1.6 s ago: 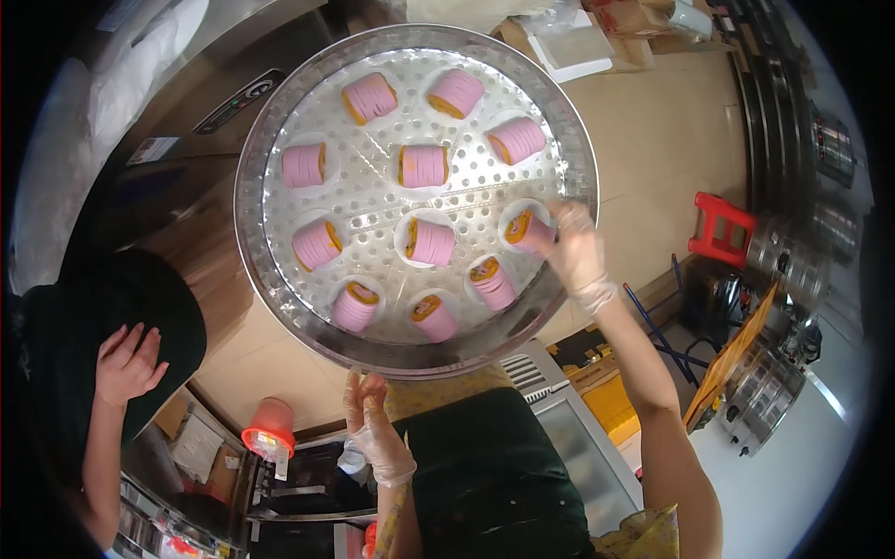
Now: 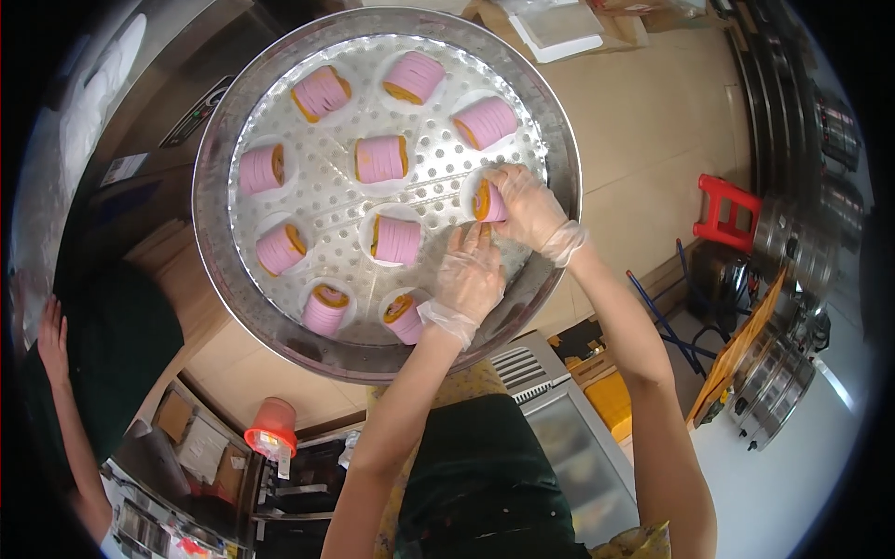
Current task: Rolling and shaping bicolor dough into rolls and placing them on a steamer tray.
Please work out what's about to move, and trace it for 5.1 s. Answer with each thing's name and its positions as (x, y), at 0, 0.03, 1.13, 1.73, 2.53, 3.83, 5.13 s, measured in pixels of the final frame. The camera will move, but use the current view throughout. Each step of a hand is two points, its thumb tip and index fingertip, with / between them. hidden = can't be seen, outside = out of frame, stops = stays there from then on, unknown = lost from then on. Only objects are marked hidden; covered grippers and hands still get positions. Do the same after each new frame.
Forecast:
pink and yellow dough roll: (468, 279) (468, 279) (468, 279) (468, 279) (482, 272) stops
left hand: (499, 265)/(491, 251) (499, 264)/(491, 250) (442, 290)/(441, 260) (429, 310)/(428, 281) (527, 269)/(522, 245) (353, 377)/(343, 352) (312, 286)/(260, 261)
right hand: (496, 221)/(488, 169) (496, 220)/(488, 168) (542, 214)/(540, 160) (497, 216)/(490, 170) (514, 219)/(498, 164) (474, 281)/(499, 242) (472, 347)/(467, 323)

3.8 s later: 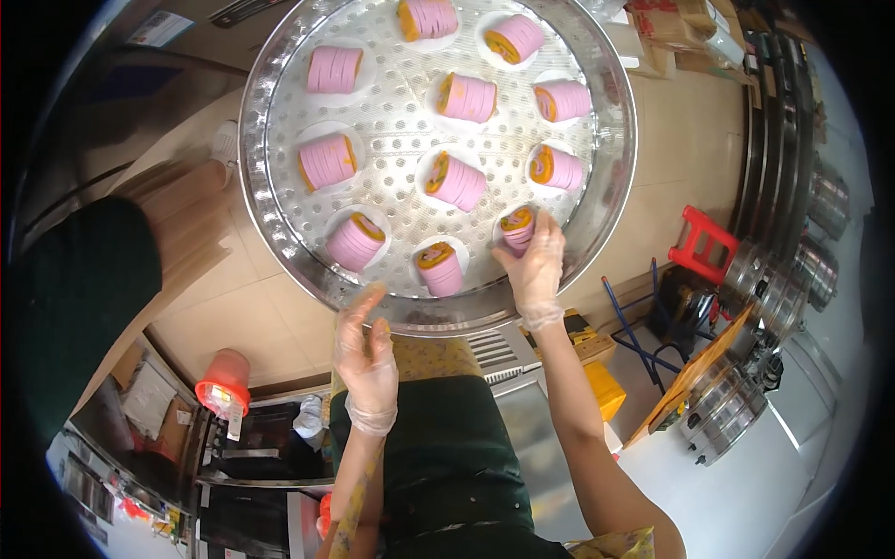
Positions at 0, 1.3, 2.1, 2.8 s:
left hand: (382, 322)/(379, 291) (350, 213)/(307, 166) (285, 304)/(265, 276) (263, 385)/(252, 374)
right hand: (504, 246)/(541, 212) (500, 309)/(502, 283) (523, 384)/(529, 365) (509, 355)/(513, 348)

